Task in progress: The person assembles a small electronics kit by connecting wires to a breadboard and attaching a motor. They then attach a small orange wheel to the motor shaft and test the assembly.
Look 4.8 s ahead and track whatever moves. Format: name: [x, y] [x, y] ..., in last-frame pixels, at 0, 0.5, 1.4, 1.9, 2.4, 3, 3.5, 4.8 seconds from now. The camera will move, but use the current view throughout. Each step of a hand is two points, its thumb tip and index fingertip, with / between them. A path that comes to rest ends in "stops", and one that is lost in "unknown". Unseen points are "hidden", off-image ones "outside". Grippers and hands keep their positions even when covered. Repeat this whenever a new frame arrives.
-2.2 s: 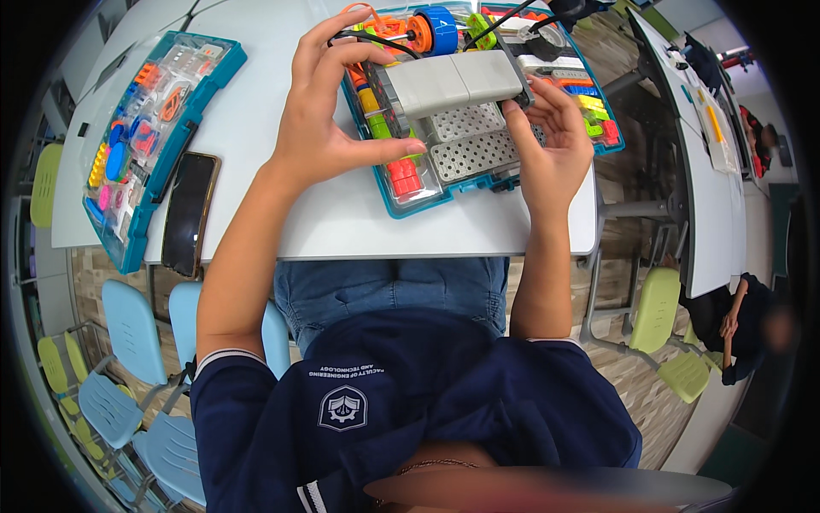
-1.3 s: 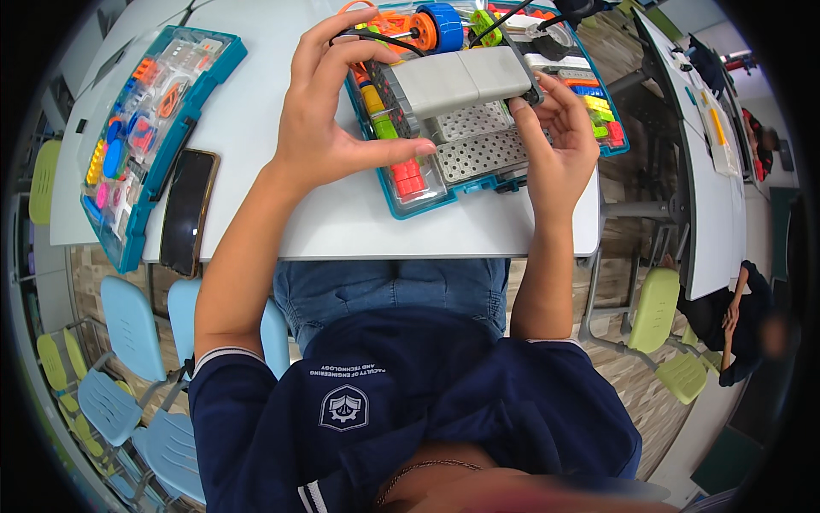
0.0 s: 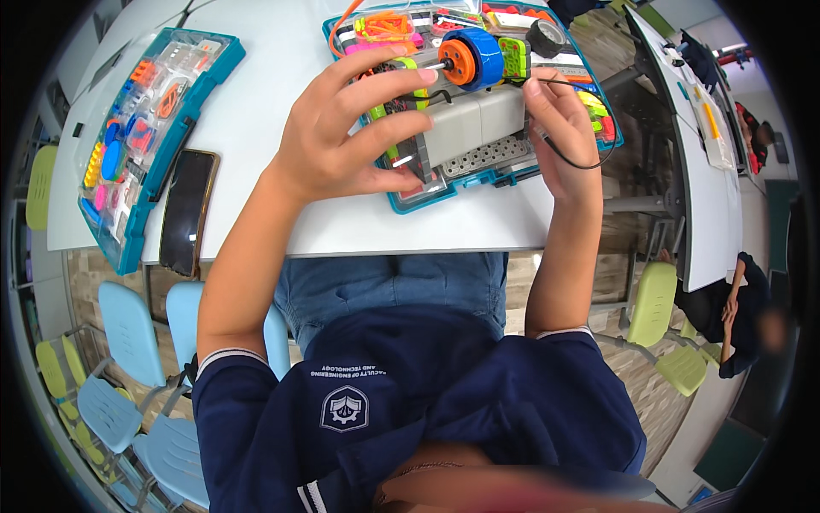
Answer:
gray robot chassis with green brackets and cables: [471, 115] [473, 73] [441, 59] stops
blue and orange wheel on a metal axle: [471, 59] [518, 61] [469, 39] [458, 48] stops
small black shaft collar: [447, 64] [483, 65] [441, 38] [430, 46] stops
left hand: [412, 171]/[424, 122] [413, 139]/[386, 109] [388, 84]/[367, 20] [358, 57]/[353, 38] [367, 52]/[360, 38] [368, 56]/[355, 49] [369, 59]/[358, 50] [386, 70]/[362, 49]
right hand: [528, 84]/[517, 73] [542, 100]/[550, 33] [497, 80]/[504, 25] [483, 89]/[499, 27] [486, 87]/[501, 31] [530, 62]/[529, 46] [491, 73]/[520, 64] [496, 67]/[519, 60]

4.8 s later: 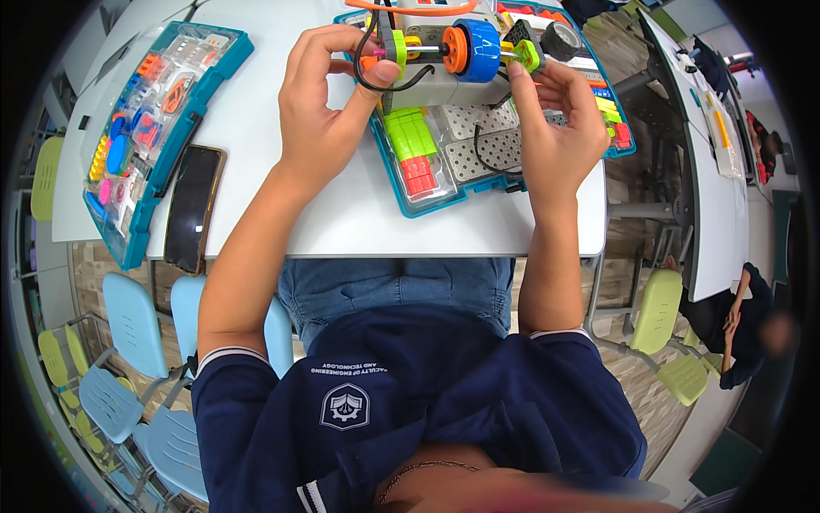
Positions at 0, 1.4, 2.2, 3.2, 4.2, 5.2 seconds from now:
gray robot chassis with green brackets and cables: [448, 58] [441, 36] [430, 32] [437, 45] [438, 43] [444, 42]
blue and orange wheel on a metal axle: [473, 50] hidden hidden hidden hidden [487, 79]
left hand: [398, 70]/[373, 47] [375, 61]/[362, 54] [408, 80]/[375, 2] [412, 92]/[402, 38] [408, 98]/[398, 39] [411, 105]/[401, 37]
right hand: [510, 69]/[534, 63] [429, 65]/[420, 48] [411, 76]/[408, 59] [437, 73]/[414, 51] [446, 82]/[433, 66] [438, 81]/[436, 50]

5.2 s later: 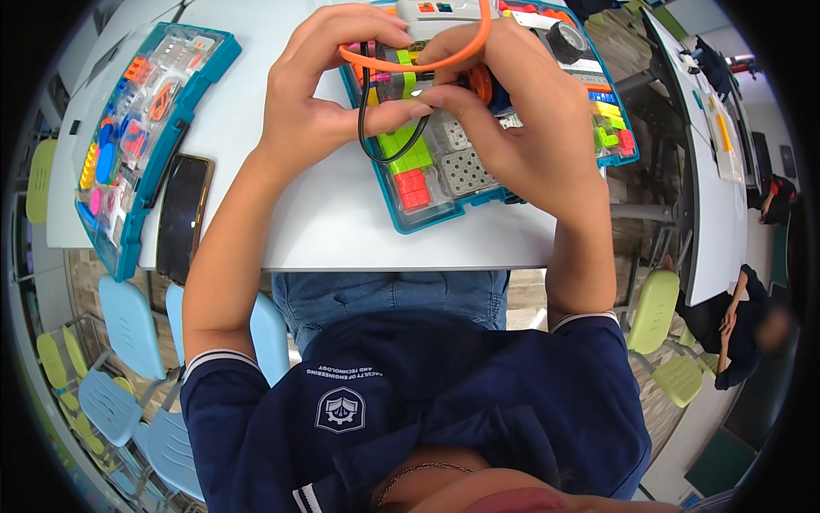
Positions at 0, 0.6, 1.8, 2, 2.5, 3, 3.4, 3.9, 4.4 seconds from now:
gray robot chassis with green brackets and cables: [442, 45] [436, 54] [507, 80] [503, 80] [491, 77] [442, 50] [445, 49] [465, 58] [465, 58]
blue and orange wheel on a metal axle: [488, 87] [486, 84] hidden hidden hidden hidden hidden outside outside
small black shaft collar: hidden [456, 83] hidden hidden hidden hidden hidden outside hidden
left hand: [406, 112]/[395, 40] [394, 111]/[380, 34] [499, 62]/[493, 44] [498, 61]/[486, 49] [502, 23]/[472, 16] unknown
right hand: [435, 89]/[434, 57] [464, 95]/[470, 57] [511, 66]/[533, 69] [508, 67]/[523, 63] [502, 61]/[520, 59] [512, 61]/[524, 42] [514, 89]/[531, 38] [519, 12]/outside [498, 11]/outside

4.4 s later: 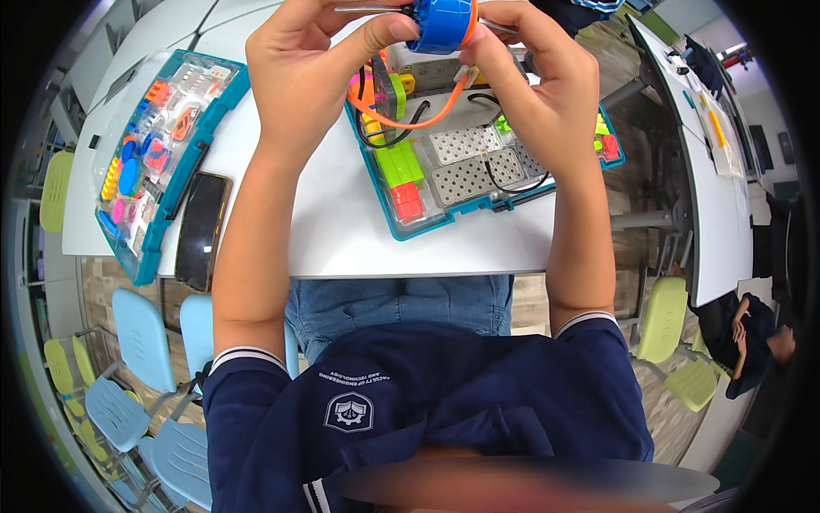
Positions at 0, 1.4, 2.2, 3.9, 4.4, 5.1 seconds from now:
blue and orange wheel on a metal axle: [443, 22] [451, 34] [438, 30] outside outside [483, 23]
small black shaft collar: hidden [501, 32] [528, 30] hidden hidden hidden
small black shaft collar: [409, 10] [420, 24] hidden hidden hidden [449, 22]
left hand: [391, 32]/[377, 6] [395, 43]/[395, 19] [369, 27]/[364, 7] [312, 11]/[324, 10] [306, 4]/outside [424, 30]/[438, 1]
right hand: [465, 38]/[464, 24] [492, 44]/[498, 26] [538, 39]/[538, 25] [471, 47]/[464, 35] [496, 5]/[480, 4] [509, 20]/[499, 17]

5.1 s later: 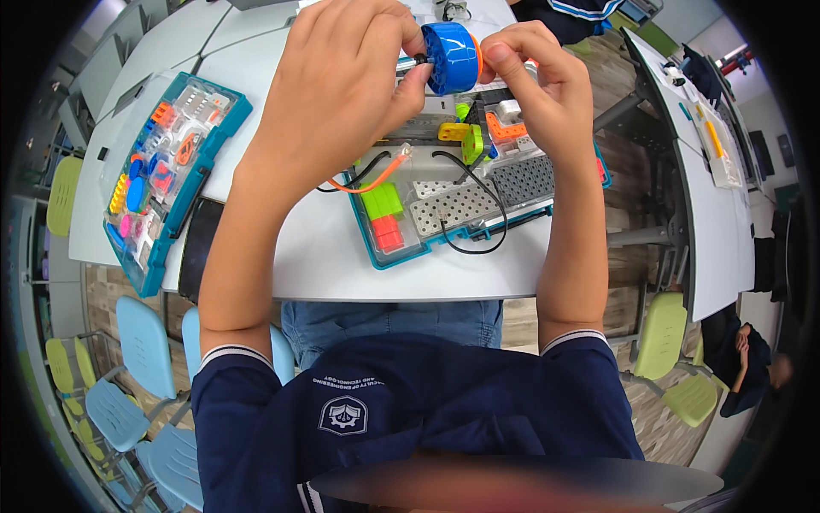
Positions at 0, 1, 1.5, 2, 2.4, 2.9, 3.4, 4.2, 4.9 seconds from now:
blue and orange wheel on a metal axle: [452, 58] [476, 29] [433, 12] [423, 40] [457, 35] [448, 34] [447, 42] [443, 47] [438, 47]
small black shaft collar: [420, 59] [456, 23] outside [451, 42] hidden hidden hidden hidden hidden
left hand: [397, 68]/[406, 40] [441, 55]/[439, 4] [469, 60]/outside [430, 66]/[454, 2] [421, 41]/[417, 14] [406, 22]/[403, 22] [384, 37]/[391, 27] [392, 36]/[392, 34] [395, 34]/[397, 34]
right hand: [479, 51]/[471, 48] [492, 36]/[477, 45] [466, 42]/[443, 36] [446, 60]/[443, 34] [471, 41]/[462, 31] [463, 49]/[468, 37] [461, 62]/[473, 53] [462, 68]/[472, 56] [465, 73]/[474, 60]

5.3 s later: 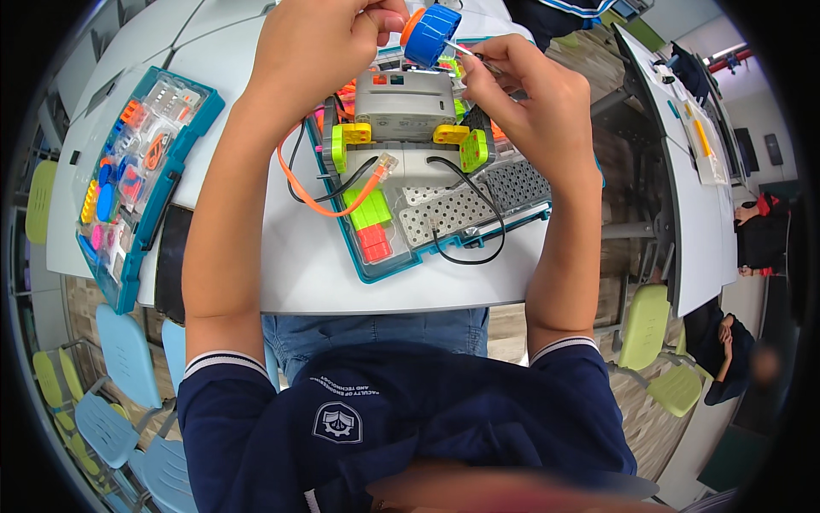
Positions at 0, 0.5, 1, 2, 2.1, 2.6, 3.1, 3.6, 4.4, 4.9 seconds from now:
blue and orange wheel on a metal axle: [429, 35] [425, 32] [425, 30] [421, 30] [422, 30] [420, 29] [415, 26] [414, 25] [413, 26] [377, 15]
left hand: [375, 14]/[384, 18] [369, 14]/[379, 20] [366, 10]/[382, 16] [365, 10]/[376, 14] [366, 11]/[377, 15] [366, 11]/[376, 16] [359, 5]/[367, 12] [359, 4]/[368, 8] [359, 5]/[367, 10] outside/[330, 4]
right hand: [460, 66]/[479, 61] [460, 67]/[481, 61] [467, 65]/[478, 57] [461, 67]/[482, 62] [462, 68]/[481, 62] [465, 67]/[481, 59] [466, 64]/[477, 54] [466, 58]/[472, 50] [470, 60]/[480, 52] [478, 49]/[474, 31]

